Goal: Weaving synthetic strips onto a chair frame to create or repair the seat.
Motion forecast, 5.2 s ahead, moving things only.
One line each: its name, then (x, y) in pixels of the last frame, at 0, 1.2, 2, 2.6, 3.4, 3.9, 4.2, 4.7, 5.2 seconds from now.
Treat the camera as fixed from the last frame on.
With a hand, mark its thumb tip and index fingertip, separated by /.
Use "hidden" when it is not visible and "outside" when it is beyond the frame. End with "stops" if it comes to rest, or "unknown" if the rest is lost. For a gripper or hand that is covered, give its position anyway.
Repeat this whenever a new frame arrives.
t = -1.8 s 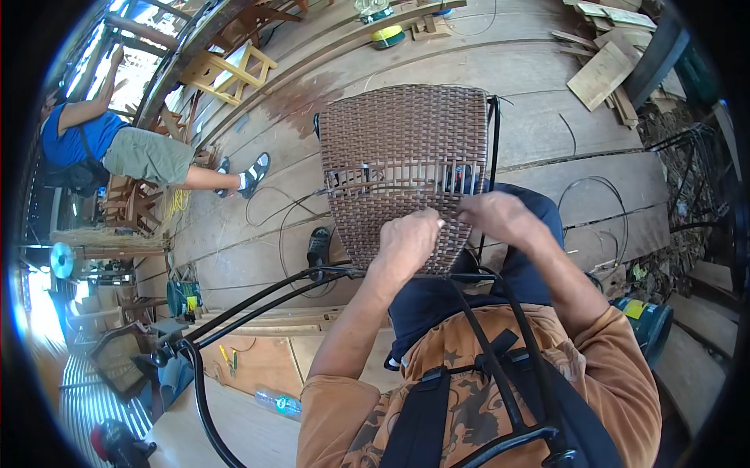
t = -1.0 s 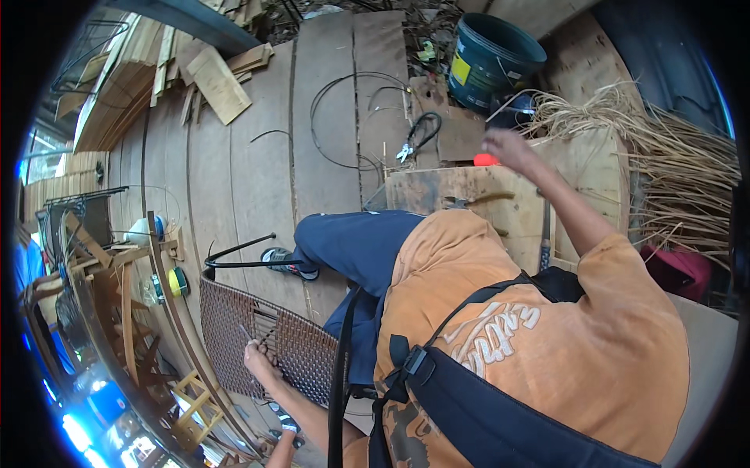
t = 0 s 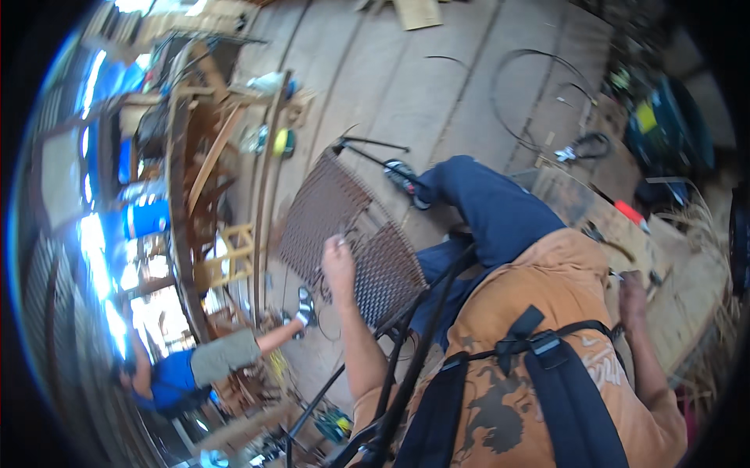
black metal chair with brown woven seat: (352, 240) (329, 267) (329, 267) (329, 267) (329, 267) (329, 267) (344, 252) (346, 258) (347, 248)
long brown synthetic weaving strip: (349, 228) (353, 248) (349, 245) (357, 243) (352, 246) (340, 246) (348, 243) (387, 207) (478, 113)
small metal hand tool: (618, 276) (375, 226) (382, 210) (378, 216) (381, 211) (443, 142) hidden hidden hidden
left hand: (340, 242)/(340, 239) (369, 243)/(372, 245) (364, 240)/(360, 238) (367, 231)/(372, 243) (368, 236)/(371, 243) (363, 241)/(361, 238) (392, 272)/(387, 265) (418, 259)/(401, 249) (393, 272)/(376, 265)
right hand: (620, 281)/(621, 277) (377, 216)/(381, 209) (381, 204)/(396, 192) (385, 206)/(389, 202) (383, 204)/(392, 191) (462, 145)/(469, 141) (622, 215)/(624, 214) (432, 167)/(442, 160) (594, 30)/(589, 25)

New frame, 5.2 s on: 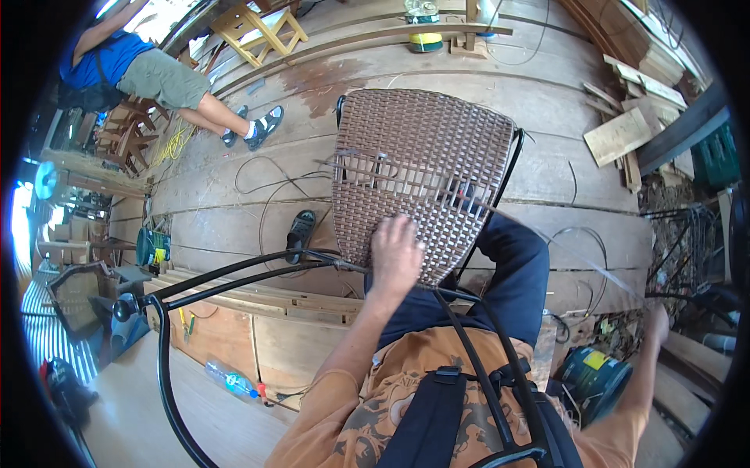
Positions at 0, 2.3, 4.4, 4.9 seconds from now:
long brown synthetic weaving strip: (562, 243) (527, 215) (556, 237) (474, 209)
left hand: (414, 244)/(410, 223) (368, 166)/(369, 154) (381, 165)/(379, 156) (361, 162)/(358, 157)
right hand: (642, 306)/(644, 301) (652, 283)/(651, 279) (664, 298)/(664, 294) (511, 217)/(513, 216)

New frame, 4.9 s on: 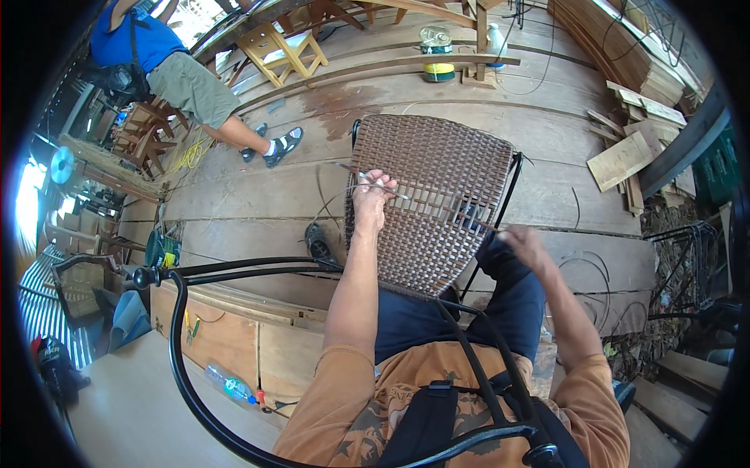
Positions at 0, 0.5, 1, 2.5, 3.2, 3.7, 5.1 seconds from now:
long brown synthetic weaving strip: (486, 227) (540, 253) (540, 241) (462, 209) (500, 227) stops
left hand: (382, 177)/(380, 172) (364, 182)/(366, 179) (348, 177)/(354, 169) (400, 210)/(408, 202) (409, 214)/(417, 205) (421, 217)/(429, 210) (456, 235)/(468, 225)
right hand: (521, 235)/(523, 236) (611, 289)/(614, 284) (594, 268)/(598, 273) (475, 226)/(468, 232) (531, 210)/(527, 228) (460, 224)/(451, 204) (510, 210)/(510, 203)

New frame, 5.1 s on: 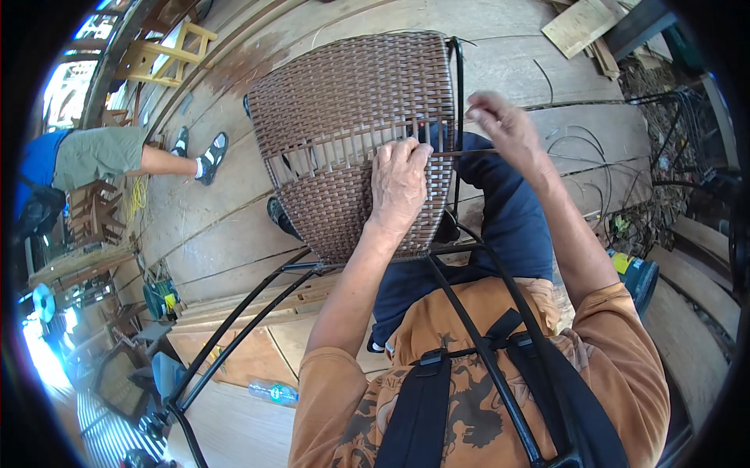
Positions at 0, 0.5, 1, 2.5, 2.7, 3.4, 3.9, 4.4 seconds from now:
black metal chair with brown woven seat: (357, 146) (353, 142) (354, 150) (320, 95) (317, 90) (314, 96) (320, 94) (316, 100)
long brown synthetic weaving strip: (466, 151) (450, 150) (466, 125) (430, 153) (356, 119) (376, 131) (372, 124) (366, 105)
left hand: (417, 167)/(427, 151) (420, 171)/(432, 156) (454, 266)/(460, 281) (347, 160)/(312, 136) (340, 114)/(318, 94) (346, 119)/(329, 100) (345, 125)/(328, 100) (349, 125)/(352, 116)
right hand: (474, 117)/(470, 106) (455, 154)/(459, 159) (453, 101)/(455, 97) (450, 77)/(465, 80) (375, 98)/(393, 95) (399, 132)/(403, 143) (396, 130)/(405, 146) (367, 100)/(373, 113)

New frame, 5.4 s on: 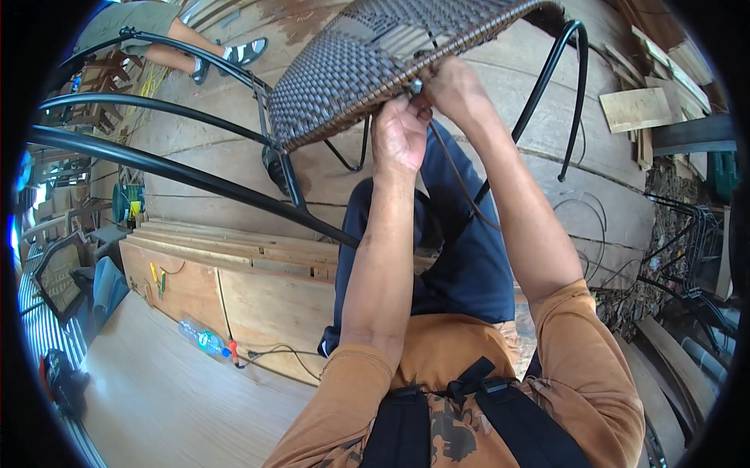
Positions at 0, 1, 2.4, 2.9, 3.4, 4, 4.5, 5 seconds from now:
black metal chair with brown woven seat: (369, 56) (389, 47) (410, 39) (394, 45) (398, 40) (387, 43) (390, 42) (418, 35)
long brown synthetic weaving strip: (439, 140) (598, 168) hidden hidden (561, 158) (513, 83) (551, 130) (557, 182)
left hand: (406, 96)/(407, 78) (394, 115)/(385, 85) (380, 68)/(376, 58) (393, 39)/(384, 38) (383, 30)/(371, 46) (403, 44)/(389, 59) (376, 45)/(369, 66) (376, 32)/(365, 54)
right hand: (422, 63)/(424, 72) (543, 166)/(514, 173) unknown

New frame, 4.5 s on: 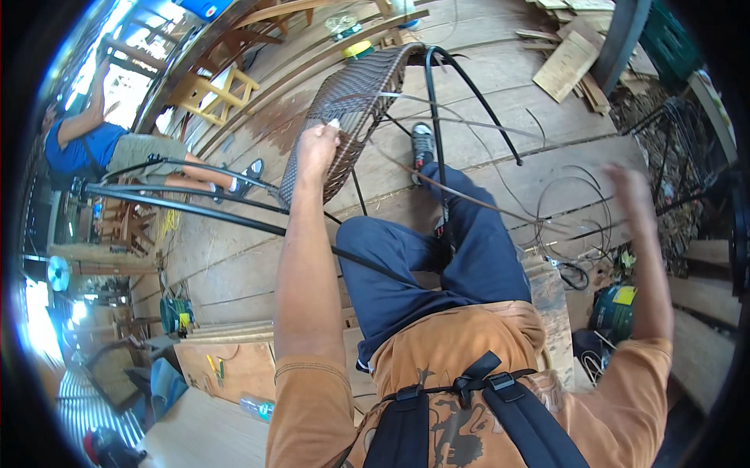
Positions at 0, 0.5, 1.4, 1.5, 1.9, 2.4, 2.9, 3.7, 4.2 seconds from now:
black metal chair with brown woven seat: (342, 119) (360, 107) (353, 112) (362, 111) (357, 108) (339, 114) (326, 120) (303, 134) (312, 136)
long brown synthetic weaving strip: (492, 126) (520, 165) (502, 155) (508, 153) (425, 82) (418, 109) (411, 131) (364, 123) (350, 122)
left hand: (334, 125)/(336, 139) (331, 116)/(331, 133) (350, 114)/(350, 131) (357, 112)/(357, 128) (356, 113)/(358, 129) (286, 148)/(288, 145) (116, 192)/(135, 185) (107, 272)/(126, 246) (111, 286)/(132, 270)
right hand: (612, 174)/(611, 169) (627, 213)/(627, 203) (675, 293)/(680, 296) (676, 288)/(683, 289) (416, 146)/(412, 138) (376, 109)/(374, 119) (415, 134)/(413, 141) (371, 127)/(387, 132) (356, 127)/(367, 133)

